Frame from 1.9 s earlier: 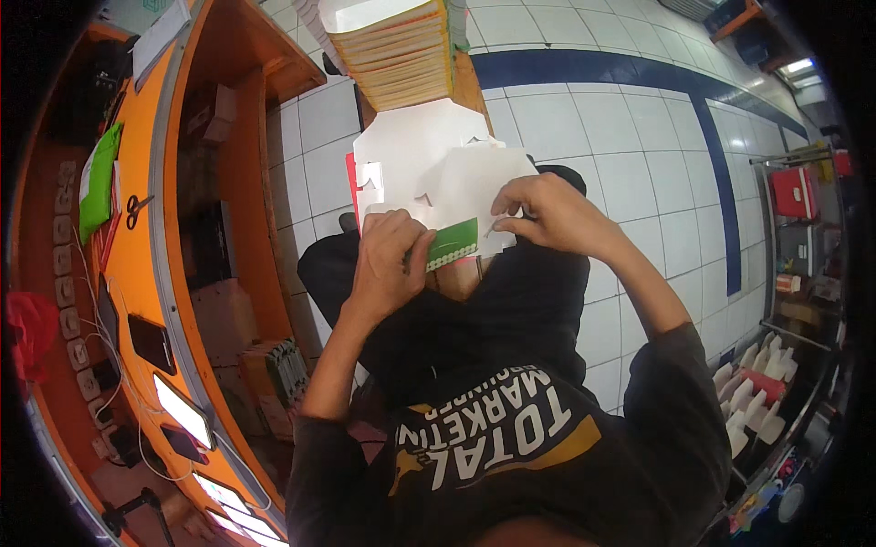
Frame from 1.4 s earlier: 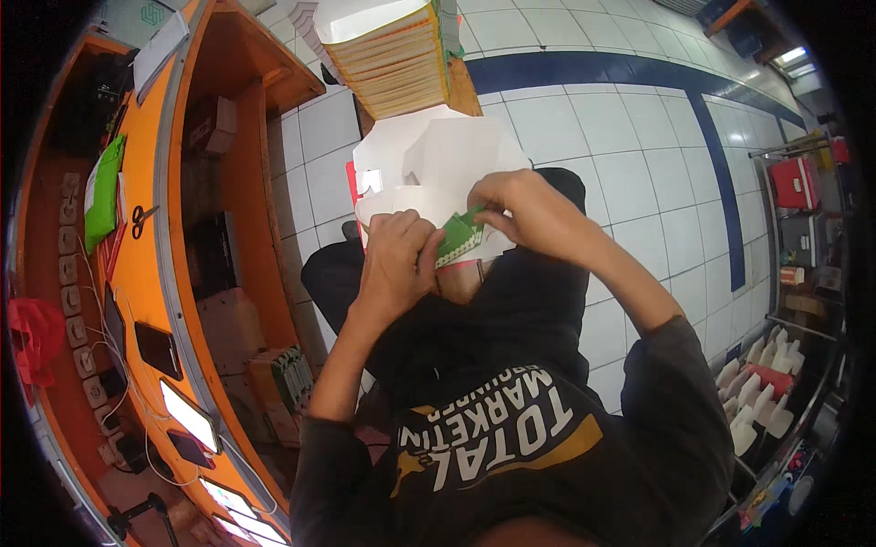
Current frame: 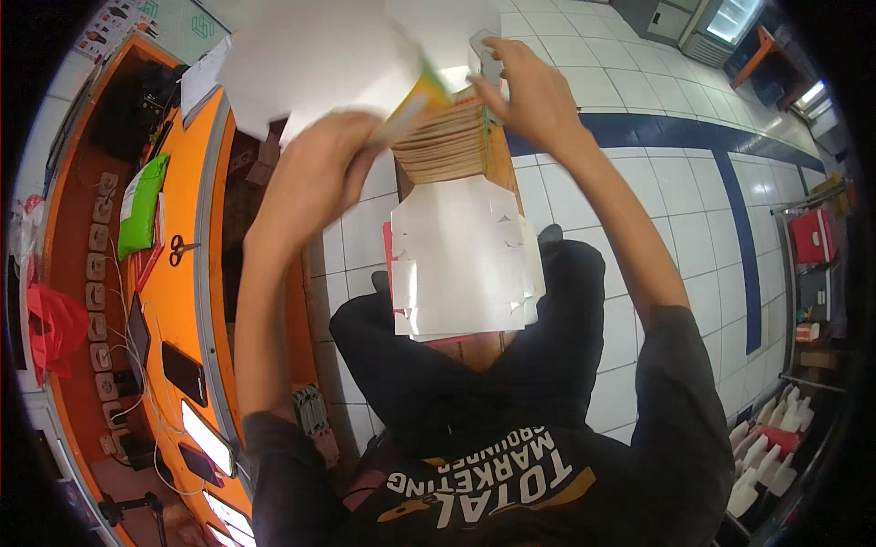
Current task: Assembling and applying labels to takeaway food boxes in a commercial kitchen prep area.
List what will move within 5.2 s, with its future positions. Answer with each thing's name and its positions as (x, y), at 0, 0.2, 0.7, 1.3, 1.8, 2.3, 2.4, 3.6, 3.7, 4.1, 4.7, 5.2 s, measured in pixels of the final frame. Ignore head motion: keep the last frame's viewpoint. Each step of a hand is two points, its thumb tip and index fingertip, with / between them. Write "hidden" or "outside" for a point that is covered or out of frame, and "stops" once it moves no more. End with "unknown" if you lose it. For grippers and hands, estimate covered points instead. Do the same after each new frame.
white takeaway box with green and yellow print: (359, 68) (430, 33) (425, 64) (426, 57) (425, 83) (427, 87) (427, 90) (421, 70) stops
white takeaway box with green and yellow print: (460, 257) (460, 257) (460, 257) (460, 257) (460, 257) (460, 257) (460, 258) (465, 260) (468, 256) (466, 255) (465, 256) (485, 265)
left hand: (375, 150)/(380, 136) (432, 80)/(434, 72) (418, 107)/(428, 97) (424, 93)/(414, 89) (366, 76)/(357, 79) (369, 65)/(359, 81) (372, 74)/(349, 86) (440, 314)/(439, 318) (437, 310)/(437, 313) (402, 267)/(406, 279) (436, 293)/(423, 274) (444, 295)/(446, 277)
right hand: (483, 86)/(488, 56) (478, 67)/(489, 71) (478, 74)/(484, 78) (471, 41)/(490, 60) (482, 64)/(492, 69) (452, 188)/(473, 165) (406, 279)/(448, 236) (442, 292)/(443, 300) (443, 296)/(439, 297) (457, 312)/(452, 306) (442, 304)/(436, 297) (537, 327)/(523, 319)

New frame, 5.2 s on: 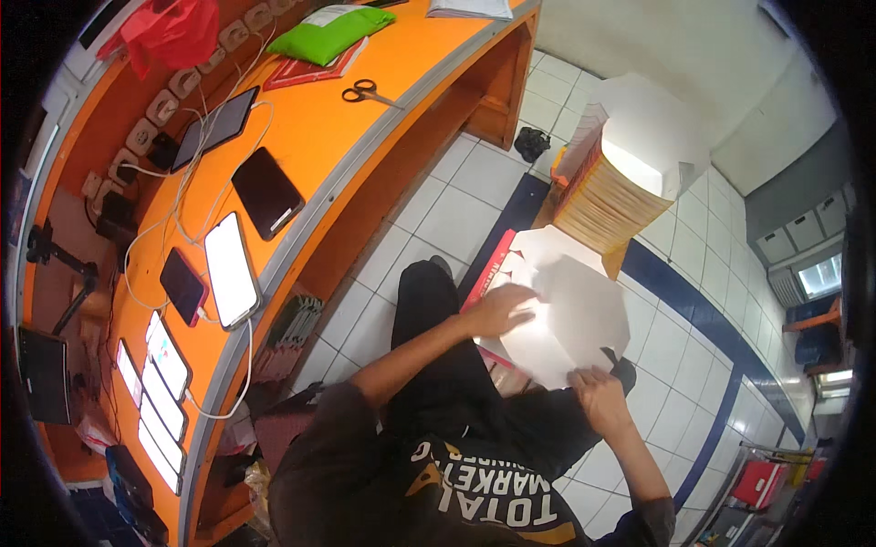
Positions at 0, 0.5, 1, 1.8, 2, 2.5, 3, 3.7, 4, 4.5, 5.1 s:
white takeaway box with green and yellow print: (564, 321) (567, 345) (559, 351) (575, 287) (607, 211) (634, 132) (630, 140) (634, 147) (634, 152) hidden hidden
left hand: (525, 320)/(533, 307) (521, 367)/(516, 360) (513, 374)/(511, 370) (569, 335)/(569, 327) (561, 264)/(579, 254) (636, 179)/(638, 176) (627, 180)/(632, 180) (632, 185)/(626, 181) (639, 171)/(623, 165) (635, 165)/(616, 160) (636, 164)/(613, 159)
right hand: (578, 391)/(572, 379) (546, 386)/(547, 391) (531, 402)/(542, 382) (572, 349)/(582, 318) (633, 276)/(644, 245) (664, 183)/(661, 191) (663, 181)/(661, 187) (677, 167)/(664, 185) (671, 175)/(665, 186) (658, 227)/(659, 224) (581, 263)/(586, 242)

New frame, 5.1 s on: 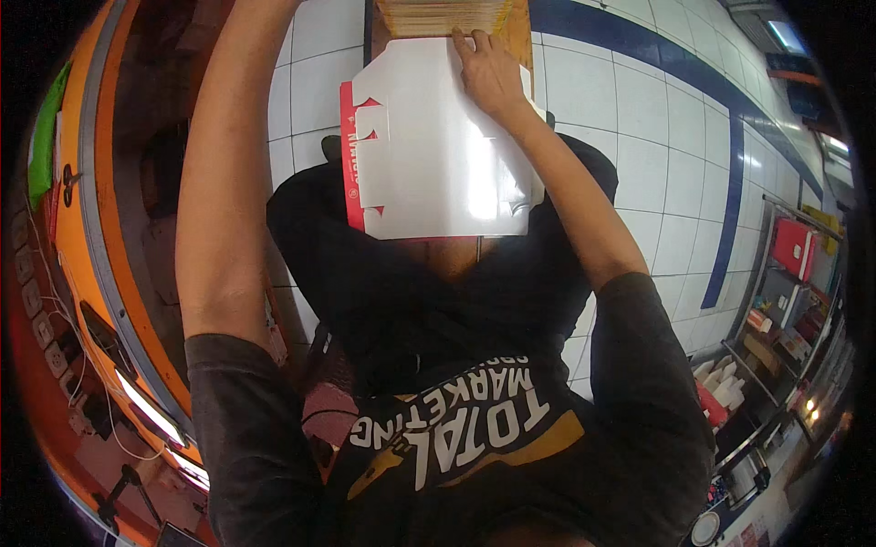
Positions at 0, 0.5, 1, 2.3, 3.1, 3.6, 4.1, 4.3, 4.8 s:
right hand: (469, 60)/(459, 31) (466, 65)/(455, 27) (466, 56)/(460, 23) (472, 41)/outside (475, 25)/outside (481, 14)/outside (490, 3)/outside (490, 0)/outside outside

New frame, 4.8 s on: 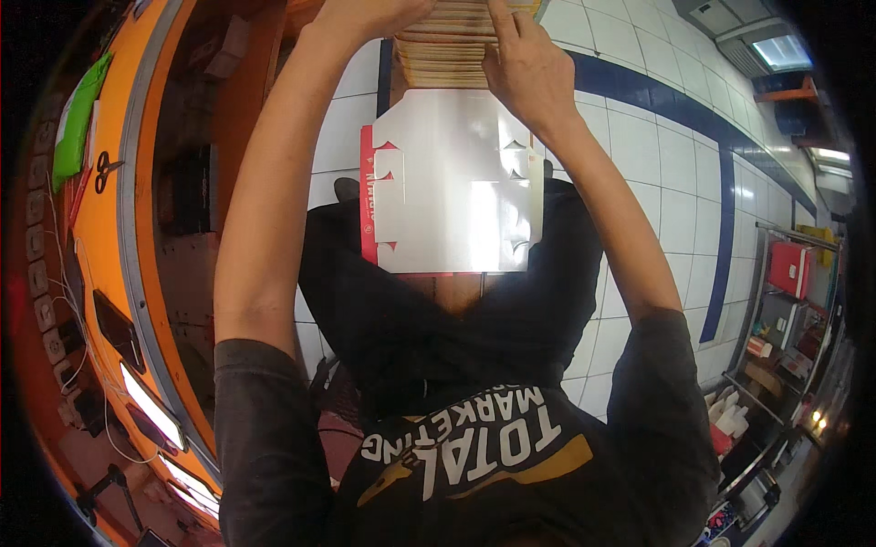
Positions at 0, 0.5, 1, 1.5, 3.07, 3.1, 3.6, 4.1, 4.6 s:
white takeaway box blank with colourful print: (452, 183) (452, 183) (452, 181) (454, 179) (450, 182) (449, 181) (449, 179) (458, 176) (484, 184)
bundle of flat white box blanks: hidden hidden (452, 184) (454, 183) (450, 185) (449, 184) (449, 183) (455, 182) (473, 192)
left hand: outside outside (367, 200)/(363, 191) (389, 220)/(380, 215) (372, 202)/(372, 214) (371, 203)/(372, 215) (382, 203)/(374, 198) (401, 201)/(398, 194) (471, 249)/(460, 222)
right hand: (503, 44)/outside (501, 52)/outside (393, 204)/(426, 183) (513, 207)/(528, 208) (508, 198)/(519, 201) (507, 198)/(519, 202) (507, 206)/(527, 203) (525, 196)/(538, 196) (495, 203)/(486, 199)

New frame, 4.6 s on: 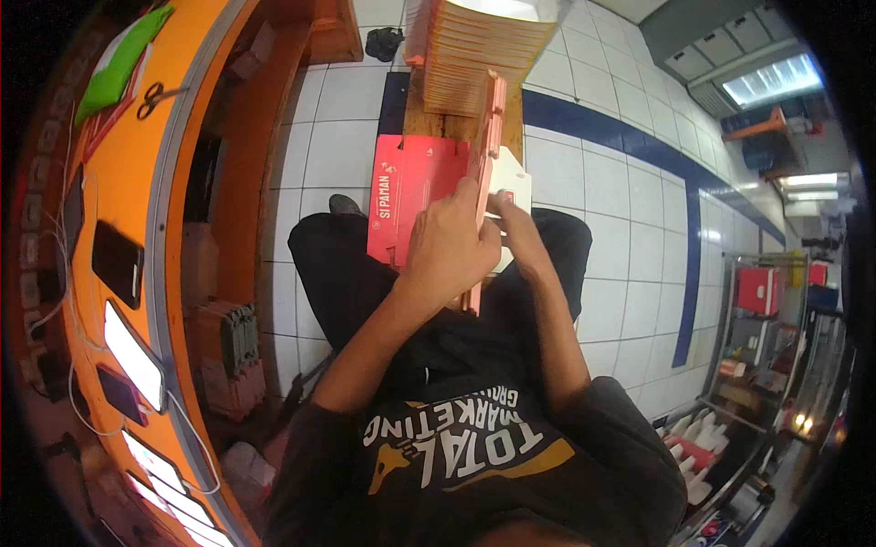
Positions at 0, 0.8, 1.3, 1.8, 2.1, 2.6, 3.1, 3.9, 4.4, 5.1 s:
white takeaway box blank with colourful print: (487, 185) (500, 200) (503, 199) (503, 197) (518, 204) (605, 210) (564, 195) (438, 214) (447, 216) (454, 211)
bundle of flat white box blanks: (480, 187) (497, 198) (498, 196) (498, 195) (474, 190) (453, 205) (458, 198) hidden hidden hidden
left hand: (482, 224)/(473, 204) (500, 221)/(485, 189) (502, 220)/(486, 189) (498, 218)/(487, 190) (457, 212)/(450, 187) (392, 209)/(395, 194) (459, 209)/(451, 185) (378, 197)/(385, 191) (385, 206)/(388, 210) (381, 243)/(407, 219)
right hand: (496, 200)/(484, 204) (505, 202)/(496, 188) (506, 203)/(495, 189) (505, 202)/(494, 190) (526, 212)/(525, 201) (638, 220)/(629, 212) (582, 198)/(575, 207) (506, 247)/(493, 217) (511, 237)/(495, 213) (516, 237)/(500, 212)

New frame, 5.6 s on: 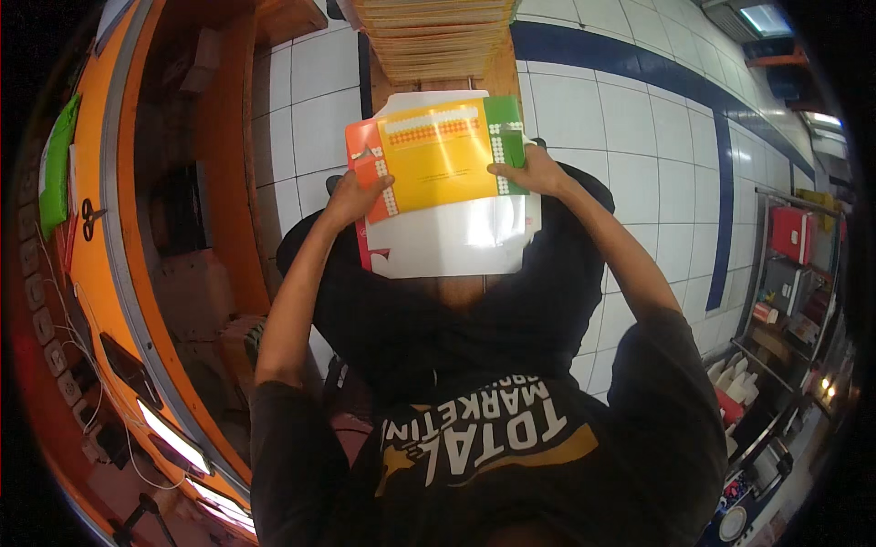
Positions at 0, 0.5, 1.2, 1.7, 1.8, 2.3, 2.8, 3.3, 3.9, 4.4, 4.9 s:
white takeaway box blank with colourful print: (438, 157) (446, 192) (445, 196) (443, 200) (444, 198) (452, 226) (448, 229) (427, 166) (444, 198) (441, 212) (443, 214)
left hand: (387, 180)/(386, 172) (387, 267)/(396, 246) (423, 172)/(409, 142) (426, 136)/(415, 113) (423, 140)/(418, 118) (438, 201)/(443, 184) (429, 178)/(434, 159) (342, 147)/(337, 138) (423, 152)/(428, 119) (428, 178)/(429, 169) (456, 161)/(458, 144)
right hand: (493, 174)/(500, 163) (521, 246)/(517, 230) (501, 263)/(499, 253) (442, 242)/(447, 200) (438, 240)/(444, 196) (433, 242)/(443, 196) (482, 229)/(497, 191) (495, 128)/(500, 97) (487, 147)/(479, 133) (483, 161)/(479, 144) (511, 157)/(510, 132)

